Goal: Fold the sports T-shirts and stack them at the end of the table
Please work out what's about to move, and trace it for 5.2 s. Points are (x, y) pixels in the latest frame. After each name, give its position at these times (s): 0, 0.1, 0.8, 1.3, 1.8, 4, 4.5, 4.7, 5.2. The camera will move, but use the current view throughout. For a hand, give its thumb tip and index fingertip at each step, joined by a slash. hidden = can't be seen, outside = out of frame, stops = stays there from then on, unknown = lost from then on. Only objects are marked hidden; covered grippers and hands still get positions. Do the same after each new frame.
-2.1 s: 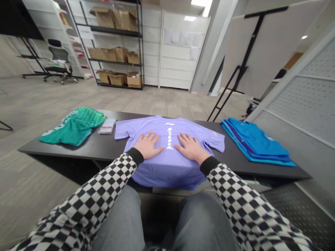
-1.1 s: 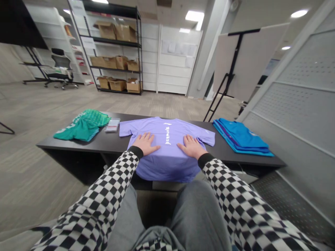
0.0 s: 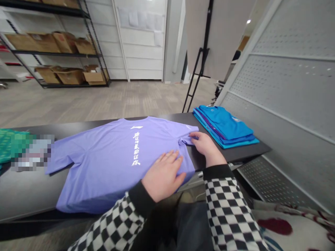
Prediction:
lavender sports T-shirt: (128, 159) (130, 159) (145, 159) stops
left hand: (183, 175)/(182, 158) (191, 175)/(191, 157) (118, 146)/(115, 137) (93, 159)/(84, 147) (61, 151)/(57, 152) (61, 129)/(54, 133) (138, 135)/(136, 127) (155, 134)/(152, 125) (159, 132)/(156, 122)
right hand: (192, 139)/(187, 136) (193, 139)/(187, 135) (186, 139)/(183, 132) (167, 152)/(166, 140) (165, 151)/(165, 141) (174, 139)/(171, 137) (168, 146)/(163, 141) (162, 149)/(158, 141) (161, 147)/(156, 139)

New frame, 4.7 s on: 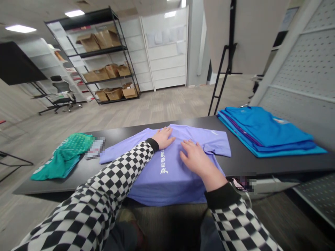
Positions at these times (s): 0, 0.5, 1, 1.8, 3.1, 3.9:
lavender sports T-shirt: (165, 162) (165, 162) (165, 162) (165, 162) (163, 154) (163, 154)
left hand: (175, 138)/(173, 130) (180, 136)/(177, 127) (178, 139)/(174, 131) (178, 146)/(174, 136) (207, 141)/(208, 143) (203, 138)/(203, 140)
right hand: (182, 152)/(178, 144) (180, 150)/(176, 142) (202, 136)/(200, 132) (240, 135)/(241, 132) (224, 129)/(223, 126) (227, 128)/(229, 131)

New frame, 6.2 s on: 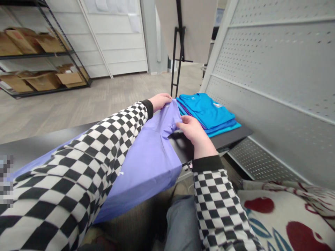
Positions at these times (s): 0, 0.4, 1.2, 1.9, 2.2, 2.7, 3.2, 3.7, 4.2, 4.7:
lavender sports T-shirt: (137, 159) (135, 158) (138, 159) (130, 164) (130, 164) (129, 167) (129, 167) (126, 168) (130, 160) (130, 160)
left hand: (172, 104)/(171, 102) (170, 102)/(168, 100) (168, 99)/(168, 99) (174, 125)/(168, 126) (168, 127)/(166, 126) (165, 133)/(168, 128) (170, 138)/(170, 140) (171, 134)/(173, 131) (161, 125)/(156, 116) (157, 118)/(156, 111)
right hand: (176, 124)/(176, 121) (176, 121)/(180, 123) (179, 112)/(182, 114) (177, 115)/(180, 116) (181, 116)/(184, 118) (183, 121)/(181, 120) (188, 124)/(185, 125) (180, 130)/(174, 127) (171, 125)/(169, 118) (173, 120)/(173, 113)

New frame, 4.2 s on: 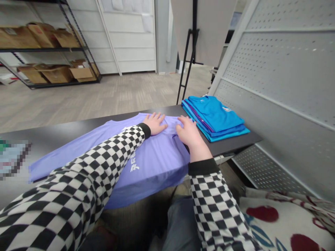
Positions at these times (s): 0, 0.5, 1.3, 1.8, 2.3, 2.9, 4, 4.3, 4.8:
lavender sports T-shirt: (137, 158) (137, 158) (137, 158) (137, 154) (134, 150) stops
left hand: (168, 124)/(164, 115) (165, 117)/(164, 111) (104, 158)/(112, 147) (53, 165)/(50, 166) (57, 153)/(52, 156) (58, 146)/(56, 140) (62, 157)/(63, 140) (59, 157)/(65, 148) (56, 152)/(62, 148)
right hand: (179, 126)/(177, 119) (181, 121)/(181, 114) (175, 125)/(176, 118) (127, 124)/(128, 117) (88, 141)/(90, 132) (90, 141)/(91, 134) (91, 140)/(91, 134) stops

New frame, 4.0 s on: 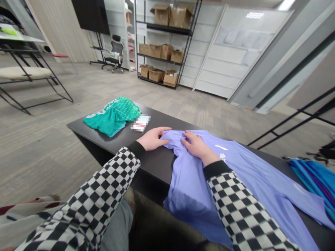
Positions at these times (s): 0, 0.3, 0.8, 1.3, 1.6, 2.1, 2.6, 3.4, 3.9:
left hand: (169, 142)/(172, 129) (165, 140)/(170, 135) (165, 135)/(167, 134) (169, 139)/(166, 137) (167, 142)/(164, 141) (169, 132)/(168, 140) (171, 131)/(167, 133) (171, 145)/(169, 136) (159, 142)/(163, 141)

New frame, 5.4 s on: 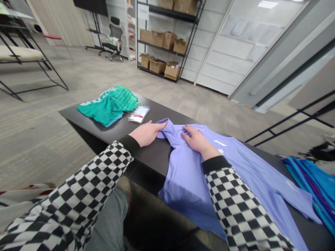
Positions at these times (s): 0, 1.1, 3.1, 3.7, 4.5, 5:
lavender sports T-shirt: (221, 174) (221, 175) (224, 187) (238, 189) (239, 186) (238, 190)
left hand: (158, 132)/(169, 126) (165, 133)/(162, 123) (242, 142)/(238, 141) (212, 141)/(213, 139) (215, 140)/(214, 140) (215, 141)/(214, 140)
right hand: (182, 134)/(181, 128) (180, 134)/(181, 127) (155, 242)/(156, 237) (199, 212)/(196, 216) (211, 202)/(216, 212) (208, 215)/(202, 209)

